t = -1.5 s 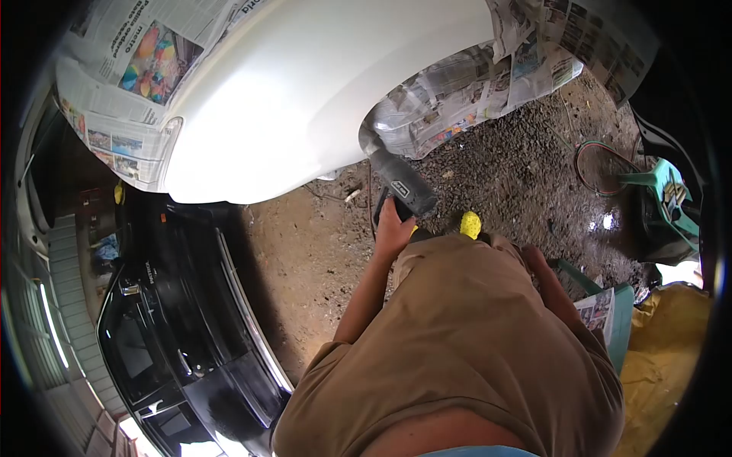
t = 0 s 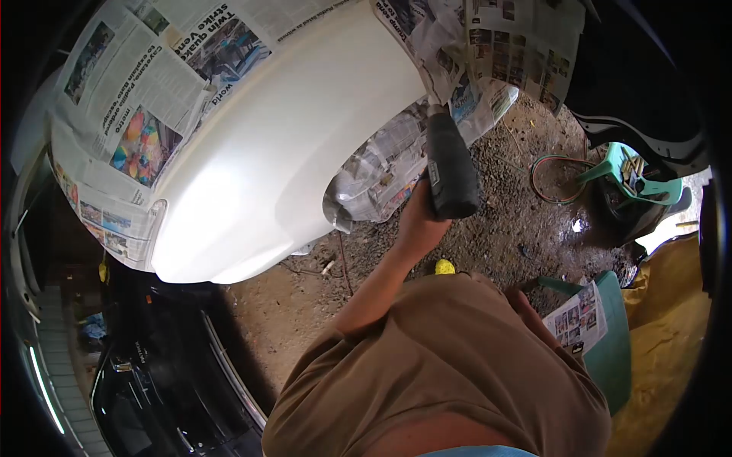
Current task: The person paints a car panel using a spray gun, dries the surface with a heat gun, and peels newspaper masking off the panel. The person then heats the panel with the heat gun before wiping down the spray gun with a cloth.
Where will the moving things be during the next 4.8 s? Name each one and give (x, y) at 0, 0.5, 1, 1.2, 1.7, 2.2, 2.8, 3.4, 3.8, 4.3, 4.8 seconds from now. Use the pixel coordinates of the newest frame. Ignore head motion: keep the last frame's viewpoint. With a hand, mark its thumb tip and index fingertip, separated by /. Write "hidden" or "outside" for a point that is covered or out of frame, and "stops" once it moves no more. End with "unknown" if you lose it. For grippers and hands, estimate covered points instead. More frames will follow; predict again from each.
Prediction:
black heat gun: (450, 163) (302, 238) (328, 238) (371, 212) (228, 287) (262, 298) (357, 210) (334, 194) (302, 244) (386, 274) (504, 383)
left hand: (453, 208)/(434, 175) (339, 250)/(323, 244) (360, 257)/(349, 249) (390, 244)/(376, 229) (253, 288)/(248, 286) (288, 303)/(283, 301) (378, 242)/(363, 226) (349, 227)/(346, 221) (309, 272)/(310, 273) (369, 305)/(371, 292) (475, 388)/(498, 381)
right hand: (504, 304)/(507, 302) (498, 274)/(500, 271) (491, 271)/(492, 270) (498, 280)/(498, 280) (491, 269)/(493, 268) (478, 260)/(479, 258) (484, 261)/(485, 261) (466, 306)/(467, 305) (426, 337)/(431, 336) (441, 374)/(448, 372) (473, 413)/(476, 412)

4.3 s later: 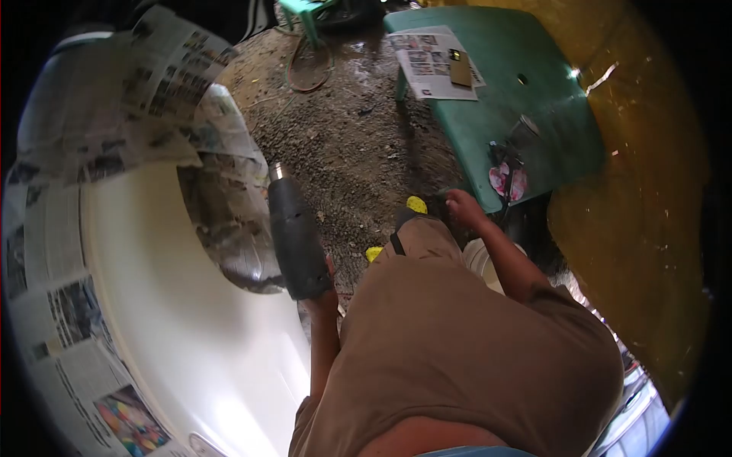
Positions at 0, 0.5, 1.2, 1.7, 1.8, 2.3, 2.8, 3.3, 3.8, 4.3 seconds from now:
black heat gun: (296, 236) (469, 129) (489, 115) stops
metal spray gun with cup: (510, 149) (513, 146) (546, 163) (547, 162) (541, 155) (496, 176) (474, 267) (435, 302) (454, 287) (471, 272)
pink and white patterned cloth: (508, 183) (508, 183) (508, 183) (514, 179) (504, 185) (487, 226) (486, 326) (486, 313) (471, 333) (480, 329)
left hand: (325, 262)/(312, 256) (467, 159)/(462, 133) (493, 144)/(492, 122) (508, 179)/(509, 174) (502, 193)/(503, 189) (486, 239)/(484, 231) (489, 310)/(478, 289) (476, 330)/(466, 317) (473, 330)/(469, 318) (482, 328)/(472, 310)
right hand: (449, 201)/(450, 193) (507, 170)/(509, 168) (528, 177)/(526, 177) (530, 177)/(526, 179) (527, 171)/(523, 170) (493, 206)/(486, 202) (474, 313)/(472, 290) (497, 317)/(495, 311) (478, 337)/(478, 319) (474, 323)/(467, 311)

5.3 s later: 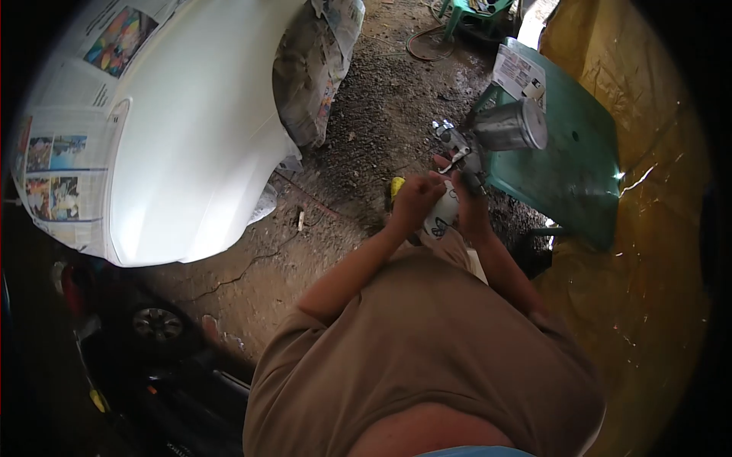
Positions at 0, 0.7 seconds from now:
metal spray gun with cup: (477, 141) (507, 121)
pink and white patterned cloth: (441, 210) (474, 189)
left hand: (437, 187)/(434, 188) (466, 197)/(471, 190)
right hand: (459, 172)/(450, 156) (491, 145)/(485, 136)

